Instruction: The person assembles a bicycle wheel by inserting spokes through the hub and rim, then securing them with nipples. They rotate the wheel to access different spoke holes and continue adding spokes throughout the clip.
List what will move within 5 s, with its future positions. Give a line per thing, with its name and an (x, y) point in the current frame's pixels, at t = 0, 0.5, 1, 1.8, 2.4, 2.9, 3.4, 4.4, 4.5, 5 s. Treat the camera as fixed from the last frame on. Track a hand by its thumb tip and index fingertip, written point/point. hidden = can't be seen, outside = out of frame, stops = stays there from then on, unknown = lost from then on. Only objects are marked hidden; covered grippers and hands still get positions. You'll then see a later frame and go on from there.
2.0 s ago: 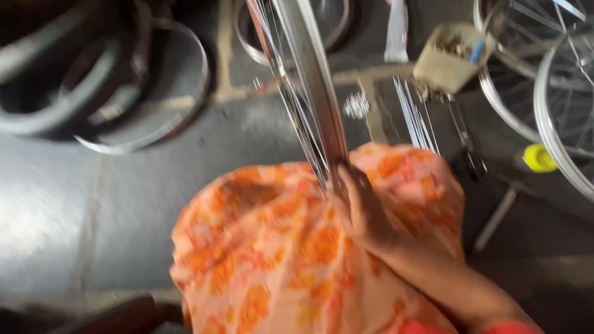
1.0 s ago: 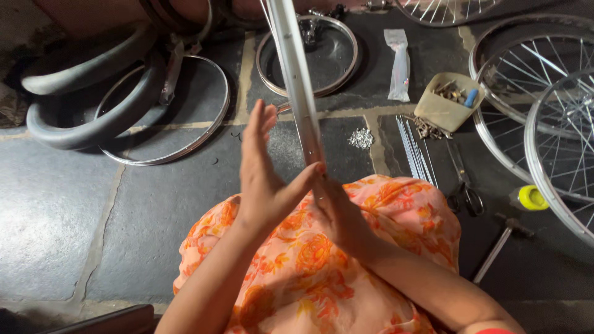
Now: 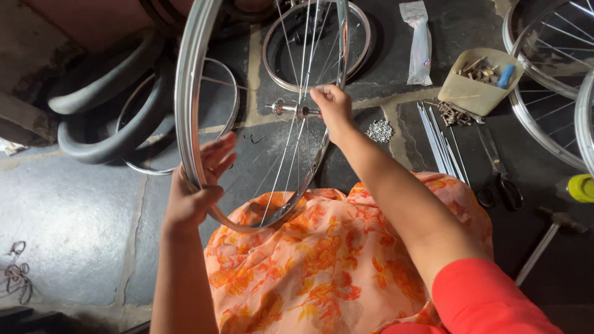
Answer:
partly laced silver bicycle wheel: (274, 109) (279, 112) (280, 113) (280, 114) (282, 114) (283, 113) (299, 107) (286, 94) (286, 95) (283, 105)
left hand: (218, 193)/(221, 142) (226, 202)/(230, 150) (231, 206)/(238, 153) (233, 207)/(240, 154) (237, 205)/(247, 154) (249, 204)/(255, 151) (270, 211)/(281, 165) (280, 136)/(260, 97) (281, 128)/(280, 95) (257, 166)/(271, 113)
right hand: (315, 94)/(318, 98) (307, 77)/(308, 76) (315, 69)/(320, 65) (309, 80)/(306, 79) (317, 76)/(324, 62) (286, 130)/(258, 114) (304, 102)/(320, 107) (290, 114)/(288, 106) (299, 110)/(295, 103) (390, 140)/(388, 137)

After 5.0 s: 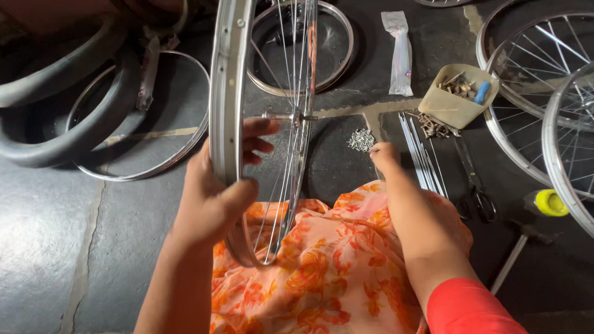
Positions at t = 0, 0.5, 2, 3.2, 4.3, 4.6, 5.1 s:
partly laced silver bicycle wheel: (274, 117) (271, 100) (287, 115) (283, 129) (275, 131) stops
left hand: (242, 187)/(260, 125) (237, 197)/(251, 135) (323, 156)/(332, 154) (322, 159)/(330, 155) (317, 158)/(327, 154) stops
right hand: (369, 149)/(368, 145) (348, 145)/(352, 147) (326, 247)/(323, 243) (352, 188)/(340, 180) (327, 179)/(322, 175) (328, 178)/(324, 175) (327, 181)/(319, 174)

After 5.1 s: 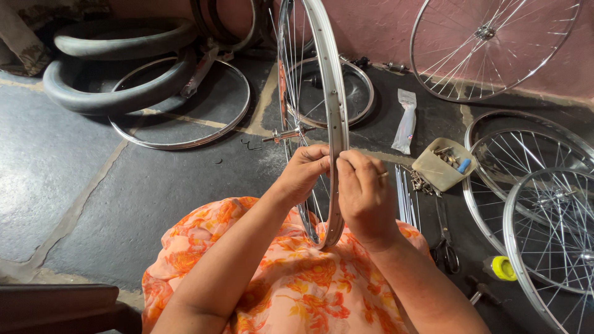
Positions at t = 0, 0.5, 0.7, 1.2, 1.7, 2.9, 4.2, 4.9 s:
partly laced silver bicycle wheel: (313, 125) (312, 124) (313, 125) (313, 126) (313, 124) (307, 125) (301, 102) (302, 123)
left hand: (332, 160)/(339, 158) (332, 165)/(339, 157) (335, 162)/(343, 161) (335, 159)/(342, 163) (331, 159)/(339, 159) (324, 162)/(334, 161) (306, 156)/(302, 127) (226, 134)/(244, 94)
right hand: (342, 166)/(340, 156) (346, 186)/(341, 165) (349, 201)/(360, 177) (326, 235)/(346, 209) (325, 232)/(339, 210) (319, 234)/(328, 213) (286, 214)/(294, 188) (327, 144)/(330, 136)

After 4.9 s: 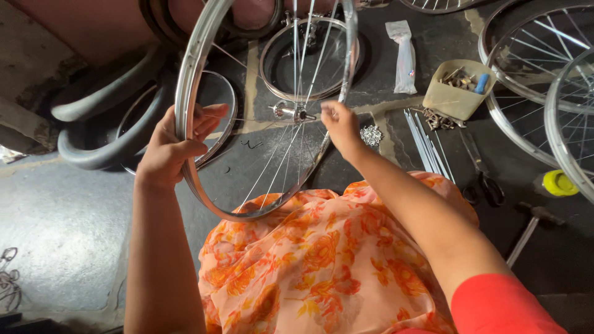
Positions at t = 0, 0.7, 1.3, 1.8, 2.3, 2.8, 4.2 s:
left hand: (203, 152)/(204, 106) (217, 149)/(221, 106) (228, 148)/(225, 108) (227, 150)/(223, 108) (215, 150)/(209, 113) (217, 150)/(210, 116) (231, 165)/(228, 125)
right hand: (321, 117)/(320, 107) (303, 88)/(308, 91) (291, 108)/(269, 81) (291, 108)/(269, 82) (313, 72)/(311, 70) (297, 81)/(295, 78) (271, 97)/(262, 81)

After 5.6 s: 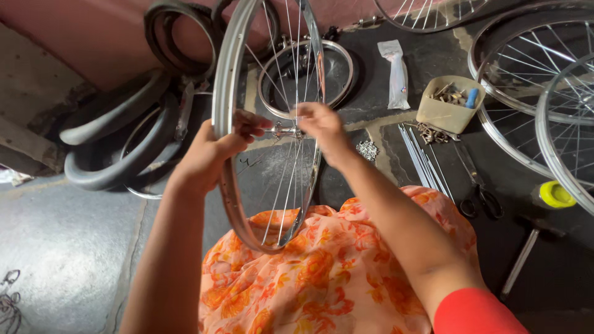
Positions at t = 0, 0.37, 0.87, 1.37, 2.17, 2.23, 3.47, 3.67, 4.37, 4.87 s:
partly laced silver bicycle wheel: (276, 128) (273, 122) (270, 114) (278, 112) (289, 122) (285, 126) (283, 129) (283, 128) (272, 134) (274, 134)
small silver spoke nipple: hidden hidden hidden hidden hidden hidden (359, 169) (327, 162) hidden hidden
left hand: (242, 144)/(261, 123) (217, 156)/(239, 116) (211, 157)/(228, 121) (235, 165)/(249, 145) (311, 177)/(326, 169) (305, 172)/(326, 165) (314, 158)/(322, 153) (315, 154)/(321, 147) stops
right hand: (302, 124)/(298, 113) (367, 153)/(367, 150) (351, 158)/(352, 159) (352, 141)/(352, 141) (332, 234)/(328, 232) (332, 234)/(329, 233) (366, 178)/(361, 172) (333, 160)/(330, 154) (316, 161)/(306, 155) (321, 154)/(313, 149)

